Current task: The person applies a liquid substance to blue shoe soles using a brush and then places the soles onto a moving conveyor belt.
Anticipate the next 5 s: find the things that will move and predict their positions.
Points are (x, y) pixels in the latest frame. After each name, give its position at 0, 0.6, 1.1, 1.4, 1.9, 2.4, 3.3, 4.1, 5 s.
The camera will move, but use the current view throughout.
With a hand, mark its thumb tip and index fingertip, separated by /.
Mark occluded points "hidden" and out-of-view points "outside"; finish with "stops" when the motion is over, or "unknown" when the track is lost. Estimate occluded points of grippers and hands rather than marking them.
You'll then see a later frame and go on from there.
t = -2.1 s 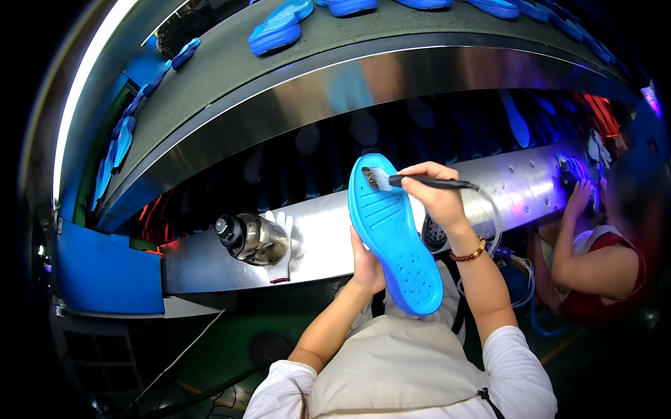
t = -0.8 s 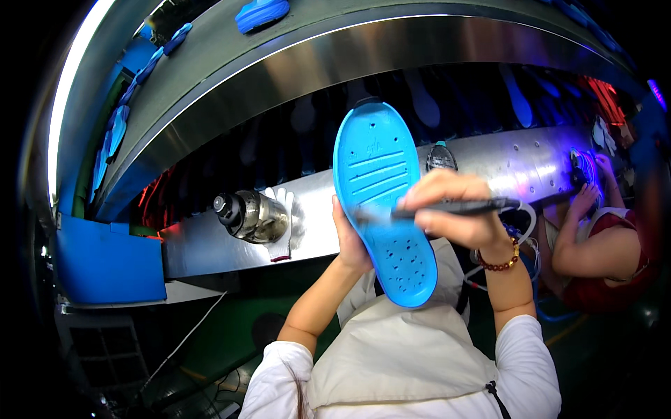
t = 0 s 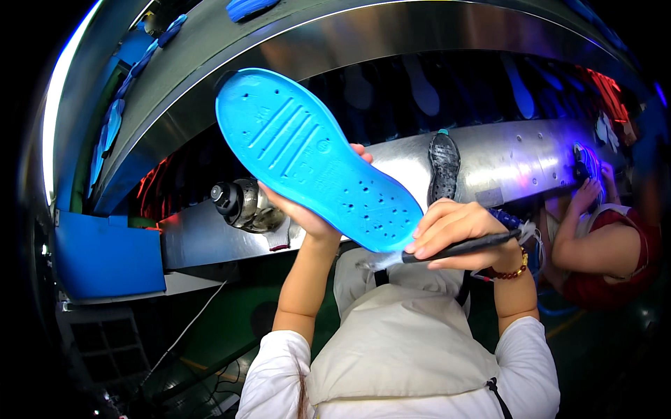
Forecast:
black-handled glue brush with tube: (440, 251) (418, 213) (445, 254) (457, 257) (458, 226) (469, 235) (441, 266) (420, 242) (428, 226)
blue shoe sole: (315, 162) (356, 123) (433, 182) (418, 215) (398, 214) (352, 195) (357, 194) (356, 136) (376, 125)
left hand: (257, 185)/(327, 130) (300, 194)/(359, 146) (360, 195)/(401, 187) (378, 202)/(402, 209) (345, 198)/(374, 202) (283, 177)/(326, 172) (291, 173)/(356, 144) (314, 193)/(348, 154) (299, 164)/(343, 136)
right hand: (429, 257)/(420, 244) (430, 225)/(419, 205) (440, 267)/(428, 256) (448, 270)/(434, 263) (456, 243)/(444, 234) (460, 243)/(454, 228) (416, 263)/(410, 254) (417, 250)/(410, 234) (423, 235)/(417, 219)

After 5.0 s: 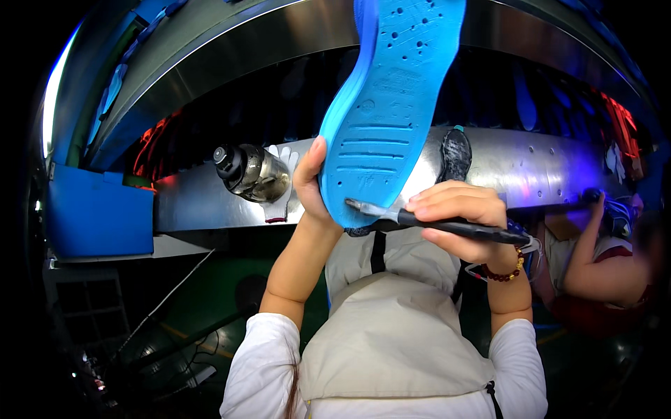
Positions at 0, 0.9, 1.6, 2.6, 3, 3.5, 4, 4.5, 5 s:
black-handled glue brush with tube: (432, 223) (472, 244) (453, 210) (468, 199) (479, 193) (496, 189) (477, 160) (426, 219) (456, 220)
blue shoe sole: (390, 110) (422, 205) (413, 173) (136, 52) stops
blue shoe sole: hidden outside outside outside outside (256, 116) (427, 195) (391, 163) (412, 185)
left hand: (305, 139)/(356, 117) (394, 189)/(398, 190) (374, 160)/(404, 164) (130, 37)/(151, 24) outside (229, 177)/(286, 132) (380, 162)/(446, 174) (344, 145)/(394, 138) (355, 146)/(411, 139)
right hand: (425, 232)/(422, 215) (458, 256)/(447, 250) (448, 223)/(436, 206) (464, 204)/(462, 189) (488, 194)/(480, 181) (499, 194)/(497, 180) (474, 158)/(471, 148) (417, 218)/(414, 205) (433, 231)/(425, 214)

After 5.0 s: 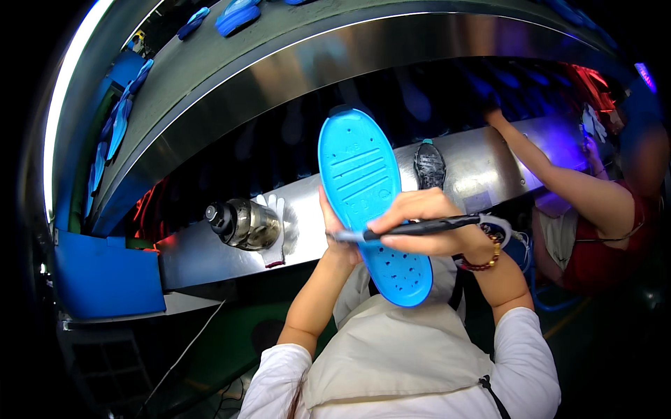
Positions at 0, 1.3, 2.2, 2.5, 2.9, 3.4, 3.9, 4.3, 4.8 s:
black-handled glue brush with tube: (409, 228) (429, 223) (430, 249) (443, 241) (460, 225) (428, 208) (433, 243) (424, 236) (413, 216)
blue shoe sole: (372, 207) (310, 165) (404, 214) (392, 225) (373, 213) (344, 201) (354, 206) (331, 189) (338, 148)
left hand: (316, 186)/(365, 167) (241, 174)/(306, 124) (361, 203)/(384, 210) (355, 204)/(374, 212) (307, 197)/(336, 200) (298, 180)/(354, 162) (297, 179)/(348, 162) (264, 172)/(313, 144) (279, 201)/(333, 155)
right hand: (390, 243)/(379, 230) (425, 233)/(416, 218) (426, 266)/(411, 258) (441, 253)/(427, 247) (455, 239)/(442, 229) (421, 215)/(413, 202) (414, 252)/(407, 244) (419, 249)/(411, 238) (425, 223)/(415, 207)

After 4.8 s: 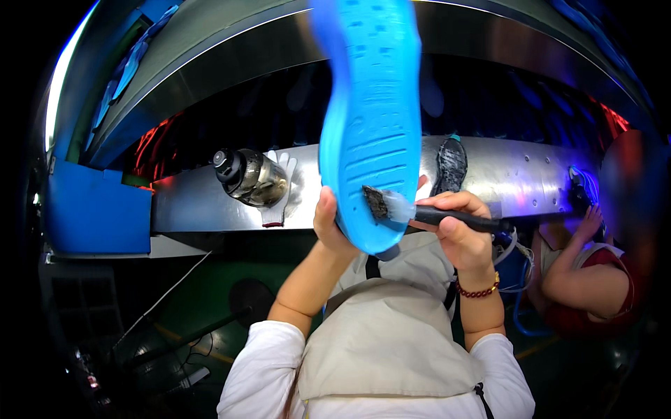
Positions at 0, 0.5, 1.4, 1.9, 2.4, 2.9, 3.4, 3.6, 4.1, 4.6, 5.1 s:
black-handled glue brush with tube: (432, 215) (408, 259) (441, 268) (461, 252) (453, 220) (433, 174) (471, 142) (439, 189) (461, 205) (457, 206) (464, 199)
blue shoe sole: (371, 126) (376, 117) (428, 205) (408, 213) (406, 184) (415, 172) (394, 170) (384, 165) (136, 55) stops
blue shoe sole: hidden hidden hidden outside outside outside outside outside outside outside (223, 24)
left hand: (295, 168)/(361, 131) (313, 160)/(364, 133) (385, 185)/(405, 196) (375, 199)/(377, 200) (370, 176)/(390, 183) (393, 183)/(405, 170) (364, 172)/(384, 176) (358, 168)/(381, 171) (109, 108)/(126, 66) (250, 2)/outside (182, 59)/(182, 51)
right hand: (442, 225)/(436, 206) (402, 269)/(398, 252) (433, 279)/(418, 272) (456, 250)/(447, 244) (431, 232)/(429, 223) (419, 159)/(420, 178) (466, 126)/(461, 131) (418, 177)/(419, 167) (481, 194)/(470, 199) (474, 200)/(465, 201) (472, 200)/(465, 191)

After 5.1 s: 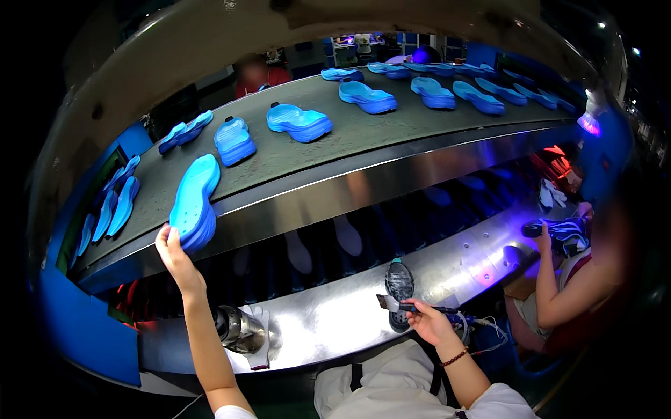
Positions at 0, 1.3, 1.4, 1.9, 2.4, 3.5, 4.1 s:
black-handled glue brush with tube: (411, 307) (362, 317) (365, 342) (382, 332) (384, 326) (379, 348) (405, 351)
blue shoe sole: (195, 202) (360, 324) (342, 322) (356, 325) (327, 304) (340, 268) (377, 328)
left hand: (171, 231)/(169, 223) (323, 323)/(357, 306) (306, 322)/(340, 304) (311, 314)/(355, 297) (283, 308)/(335, 284) (295, 312)/(327, 290) (336, 316)/(366, 323)
right hand: (418, 305)/(410, 300) (352, 316)/(350, 305) (358, 345)/(354, 335) (369, 343)/(361, 334) (379, 336)/(368, 326) (381, 360)/(370, 345) (404, 364)/(388, 359)

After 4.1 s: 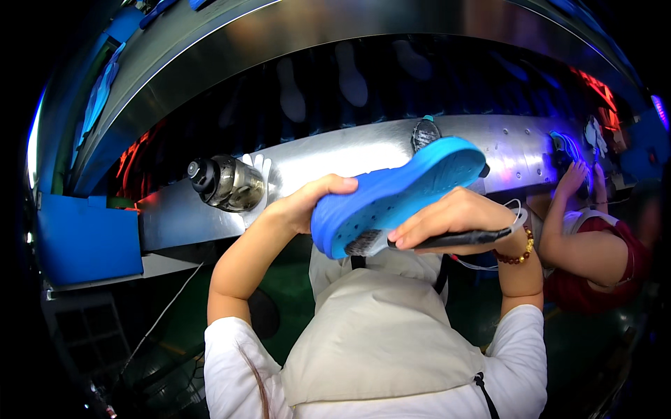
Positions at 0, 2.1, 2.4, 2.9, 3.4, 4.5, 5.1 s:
black-handled glue brush with tube: (430, 240) (423, 209) (425, 210) (404, 236) (412, 226) (441, 227) (420, 206)
blue shoe sole: (396, 197) (321, 163) (298, 137) (331, 98) (343, 94) (390, 191) (385, 168)
left hand: (347, 172)/(382, 186) (256, 142)/(331, 108) (223, 127)/(304, 80) (272, 156)/(326, 117) (273, 135)/(321, 104) (361, 176)/(368, 183) (342, 159)/(368, 161)
right hand: (424, 257)/(407, 246) (405, 234)/(398, 220) (421, 227)/(414, 210) (403, 240)/(399, 218) (409, 227)/(404, 213) (440, 227)/(425, 226) (419, 211)/(402, 201)

